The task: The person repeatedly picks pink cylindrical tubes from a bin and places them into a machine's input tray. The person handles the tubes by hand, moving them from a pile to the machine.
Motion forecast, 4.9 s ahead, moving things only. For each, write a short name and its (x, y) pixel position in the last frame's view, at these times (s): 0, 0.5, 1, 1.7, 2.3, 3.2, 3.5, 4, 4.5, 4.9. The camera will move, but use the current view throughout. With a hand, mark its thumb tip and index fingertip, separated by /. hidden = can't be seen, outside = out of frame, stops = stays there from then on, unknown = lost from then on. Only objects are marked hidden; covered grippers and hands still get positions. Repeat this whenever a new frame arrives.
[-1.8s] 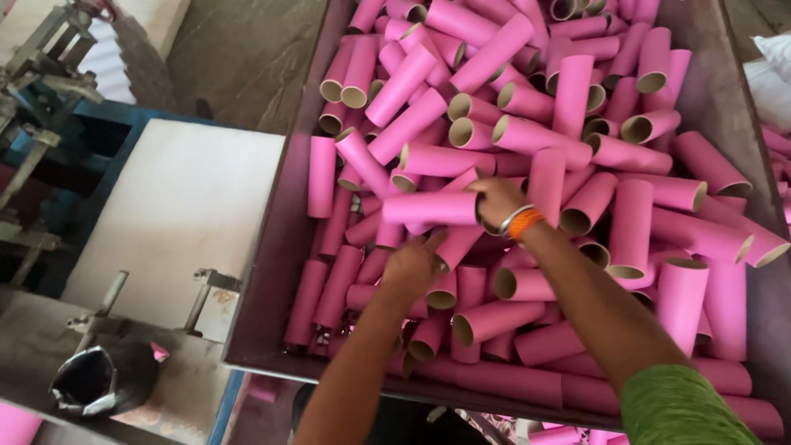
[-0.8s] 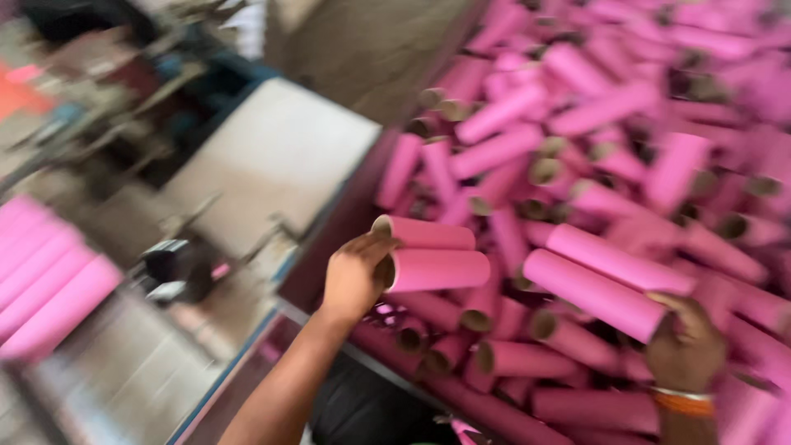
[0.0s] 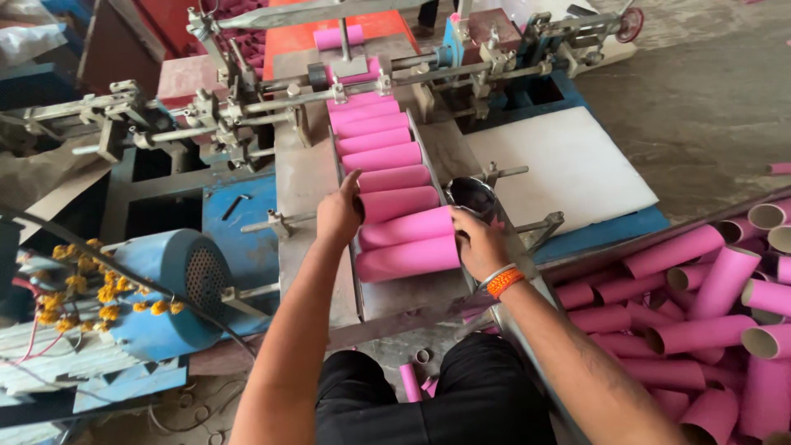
pair of pink tubes: (408, 245) (400, 192) (400, 192) (400, 192) (400, 192) (400, 192) (400, 192) (400, 192) (400, 192) hidden
pair of pink tubes: (398, 192) (390, 154) (390, 154) (390, 154) (390, 154) (390, 154) (390, 154) hidden hidden hidden
pair of pink tubes: hidden hidden (578, 336) (608, 314) (426, 247) (403, 200) stops
pair of pink tubes: hidden hidden hidden hidden hidden outside outside (532, 253) (418, 247) (406, 224)
pair of pink tubes: hidden hidden hidden hidden hidden hidden hidden hidden (699, 329) (678, 327)
left hand: (351, 198)/(354, 171) (359, 246)/(348, 220) (359, 250)/(355, 235) (365, 247)/(359, 230) (418, 293)/(410, 224) (392, 262)/(375, 229) (393, 257)/(375, 223) (396, 266)/(373, 219) (407, 291)/(398, 229) (394, 282)/(379, 234)
right hand: (458, 236)/(450, 212) (656, 317)/(657, 307) (586, 307)/(595, 288) (632, 302)/(636, 294) (453, 232)/(457, 221) (751, 317)/(752, 293) (773, 302)/outside (600, 262)/(595, 242) (577, 265)/(574, 252) (706, 347)/(736, 342)

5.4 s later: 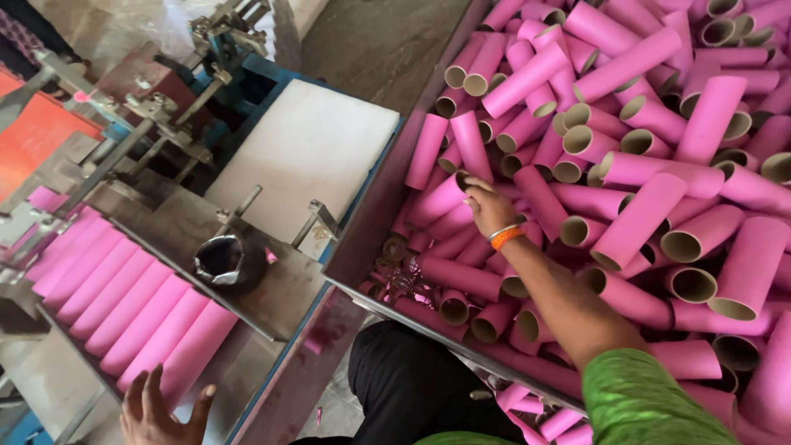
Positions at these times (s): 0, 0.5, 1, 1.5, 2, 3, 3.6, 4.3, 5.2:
pair of pink tubes: (442, 208) (239, 280) (213, 351) (182, 370) (199, 351) (119, 362) stops
pair of pink tubes: hidden hidden hidden hidden hidden (489, 229) (315, 281) (269, 339) (195, 351)
left hand: (213, 385)/(159, 369) (203, 390)/(115, 365) (205, 414)/(120, 369) (239, 386)/(168, 351) (221, 378)/(165, 350) (202, 377)/(151, 367) (198, 394)/(145, 372) (205, 385)/(175, 370) (219, 382)/(172, 362)
right hand: (467, 195)/(466, 184) (291, 209)/(283, 186) (254, 286)/(241, 269) (225, 313)/(217, 304) (476, 239)/(477, 220) (437, 244)/(437, 230) (322, 223)/(324, 222) (287, 270)/(285, 259) (369, 235)/(369, 221)

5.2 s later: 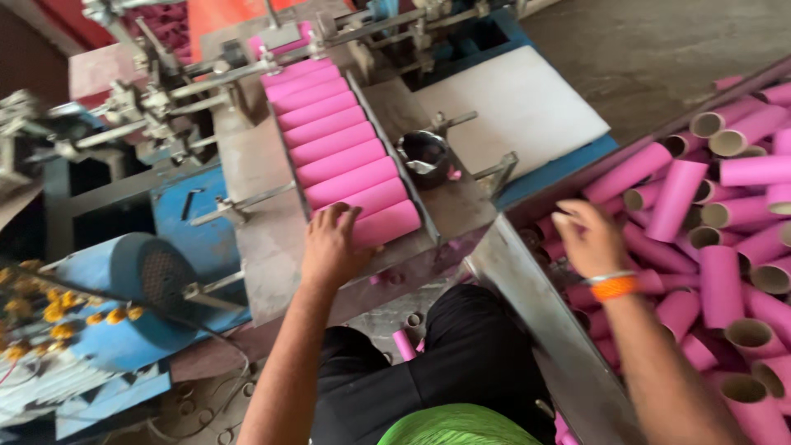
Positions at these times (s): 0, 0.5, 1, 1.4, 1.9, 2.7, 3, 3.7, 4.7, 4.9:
pair of pink tubes: (377, 213) (357, 178) (357, 178) (357, 178) (357, 178) (357, 178) (357, 178) (357, 178) hidden hidden
pair of pink tubes: hidden hidden (683, 320) (603, 285) (622, 325) (394, 216) (377, 213) (348, 172) stops
pair of pink tubes: hidden hidden hidden hidden hidden hidden hidden (706, 314) (638, 319) (646, 304)
left hand: (375, 248)/(359, 209) (363, 244)/(346, 209) (365, 237)/(351, 206) (362, 237)/(347, 207) (369, 237)/(351, 208) (384, 264)/(364, 219) (377, 249)/(371, 223) (342, 232)/(325, 215) (341, 226)/(323, 208) (349, 233)/(329, 212)
right hand: (557, 224)/(564, 212) (622, 309)/(633, 303) (699, 328)/(700, 325) (646, 305)/(638, 299) (676, 337)/(666, 328) (444, 197)/(428, 183) (487, 206)/(479, 196) (674, 336)/(690, 302) (670, 348)/(665, 337) (682, 325)/(677, 317)

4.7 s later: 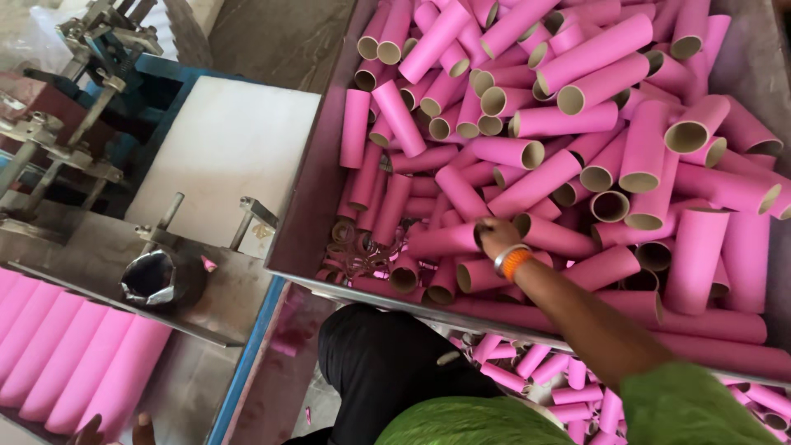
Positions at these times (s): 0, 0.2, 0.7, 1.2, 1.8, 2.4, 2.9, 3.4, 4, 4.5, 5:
pair of pink tubes: (451, 222) (449, 206) (218, 245) (158, 364) (86, 356) stops
pair of pink tubes: hidden hidden hidden hidden (395, 217) (372, 218) (365, 175) (142, 367) (166, 366) (117, 357) (117, 357)
pair of pink tubes: hidden hidden hidden hidden hidden hidden hidden hidden (502, 186) (509, 187) (492, 201)
left hand: (146, 391)/(107, 398) (152, 395)/(107, 403) (131, 421)/(40, 420) (194, 393)/(133, 367) (138, 396)/(67, 396) (135, 406)/(66, 409) (135, 398)/(73, 404) (200, 386)/(131, 363) (150, 394)/(105, 403) unknown
right hand: (482, 225)/(477, 218) (477, 201)/(472, 198) (266, 211)/(248, 192) (243, 271)/(229, 276) (402, 209)/(402, 173) (382, 225)/(371, 214) (366, 130)/(358, 110) (160, 320)/(150, 315) (514, 173)/(520, 160) (542, 157)/(569, 131) (532, 179)/(559, 160)

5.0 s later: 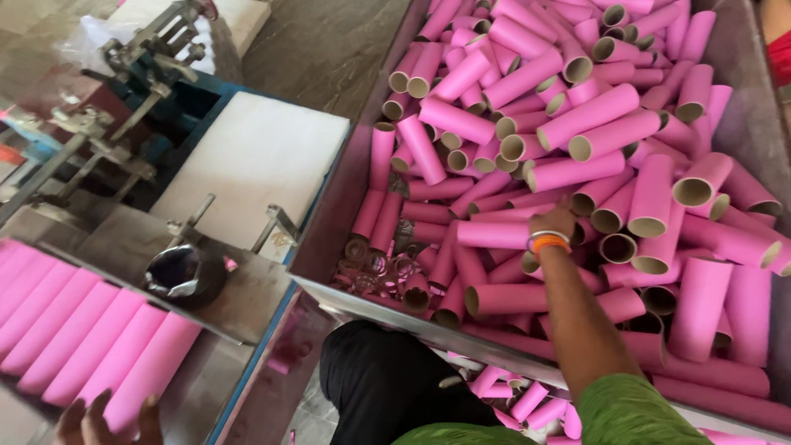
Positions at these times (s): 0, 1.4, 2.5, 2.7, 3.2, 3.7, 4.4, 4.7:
pair of pink tubes: (497, 229) (166, 367) (102, 357) stops
pair of pink tubes: hidden (380, 252) (389, 265) (403, 213) (218, 333) (170, 356) (161, 368) (114, 359)
left hand: (156, 395)/(114, 405) (181, 395)/(139, 382) (143, 409)/(96, 411) (146, 406)/(97, 411) (128, 414)/(69, 414) (173, 410)/(112, 390) (166, 399)/(115, 389) (155, 397)/(111, 396)
right hand: (536, 210)/(563, 193) (391, 256)/(391, 244) (412, 222)/(406, 210) (412, 180)/(402, 173) (223, 283)/(206, 265) (182, 311)/(173, 297) (429, 240)/(428, 230) (402, 290)/(386, 276)

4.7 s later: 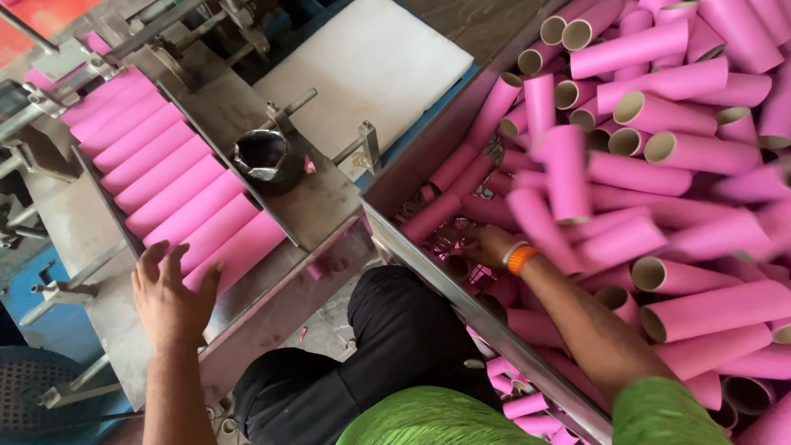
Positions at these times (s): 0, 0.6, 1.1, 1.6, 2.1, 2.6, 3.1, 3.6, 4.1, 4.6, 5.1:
pair of pink tubes: hidden (481, 229) (489, 187) (312, 211) (230, 240) (224, 237) (205, 227) stops
pair of pink tubes: hidden hidden hidden hidden hidden hidden (483, 195) (483, 195) (456, 218) (488, 192) (260, 223)
left hand: (218, 266)/(184, 250) (220, 264)/(188, 251) (211, 266)/(178, 254) (179, 268)/(161, 257) (245, 281)/(218, 252) (231, 269)/(199, 244) (197, 271)/(168, 262) (204, 263)/(176, 258) (209, 270)/(180, 260) (209, 269)/(183, 256) (219, 286)/(164, 248)
right hand: (460, 254)/(448, 234) (515, 235)/(505, 229) (525, 172)/(506, 165) (333, 176)/(321, 162) (287, 195)/(275, 195) (524, 209)/(522, 199) (503, 229)/(512, 208) (511, 162)/(507, 142) (474, 186)/(466, 165) (503, 166)/(495, 160) (294, 182)/(295, 180)

